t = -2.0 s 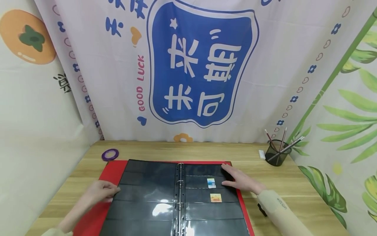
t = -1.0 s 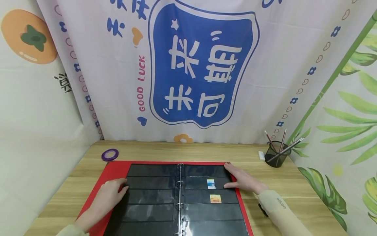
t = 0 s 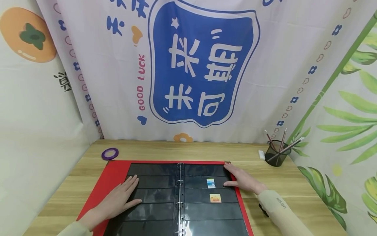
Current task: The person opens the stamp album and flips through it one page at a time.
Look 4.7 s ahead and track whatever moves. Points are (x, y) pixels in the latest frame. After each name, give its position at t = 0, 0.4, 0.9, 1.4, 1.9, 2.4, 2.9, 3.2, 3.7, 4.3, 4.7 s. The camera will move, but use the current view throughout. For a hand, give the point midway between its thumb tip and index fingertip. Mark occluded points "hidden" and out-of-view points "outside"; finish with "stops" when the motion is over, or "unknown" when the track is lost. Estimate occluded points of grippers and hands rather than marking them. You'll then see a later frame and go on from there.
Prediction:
black album page with blue and orange stamps: (212, 200) (212, 200) (212, 199) (212, 199) (212, 199) (212, 199) (212, 199) (212, 198) (213, 195) (209, 186) (203, 184)
right hand: (218, 174) (219, 173) (217, 174) (219, 174) (219, 175) (218, 175) (223, 171) (227, 182) (229, 178) (217, 158) (206, 153)

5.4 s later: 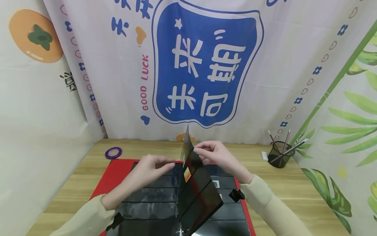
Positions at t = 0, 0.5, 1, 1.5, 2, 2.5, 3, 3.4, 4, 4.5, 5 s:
black album page with blue and orange stamps: (194, 184) (188, 186) (182, 184) (175, 182) (164, 182) (162, 183) (163, 182) (166, 181) (162, 183) (147, 189) (146, 196)
left hand: (170, 165) (177, 157) (173, 158) (163, 161) (144, 167) (139, 168) (139, 168) (145, 166) (150, 158) (120, 173) (115, 188)
right hand: (189, 150) (177, 151) (173, 154) (172, 158) (194, 165) (218, 177) stops

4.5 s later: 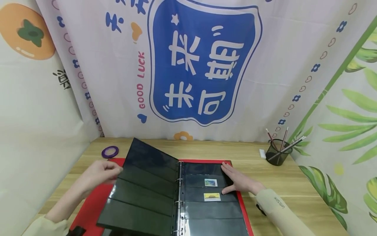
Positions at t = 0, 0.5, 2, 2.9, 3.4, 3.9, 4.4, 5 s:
black album page with blue and orange stamps: (144, 189) (143, 195) (147, 199) stops
black album page with teal and yellow stamps: (213, 199) (213, 199) (213, 199) (213, 199) (212, 199) (212, 200) (212, 197) (211, 188)
left hand: (116, 173) (111, 188) (133, 184) (137, 187) unknown
right hand: (216, 178) (216, 178) (216, 178) (216, 178) (215, 179) (217, 179) (225, 177) (218, 159)

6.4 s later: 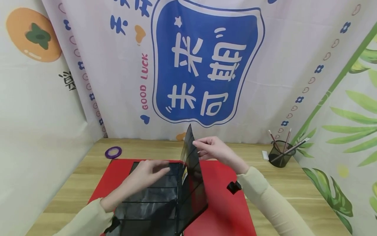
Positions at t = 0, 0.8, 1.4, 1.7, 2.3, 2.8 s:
black album page with teal and yellow stamps: (191, 180) (177, 183) (160, 183) (150, 187) (145, 192) hidden
left hand: (164, 167) (177, 153) (153, 156) (137, 162) (119, 176) unknown
right hand: (188, 144) (179, 148) (206, 176) (210, 185) unknown

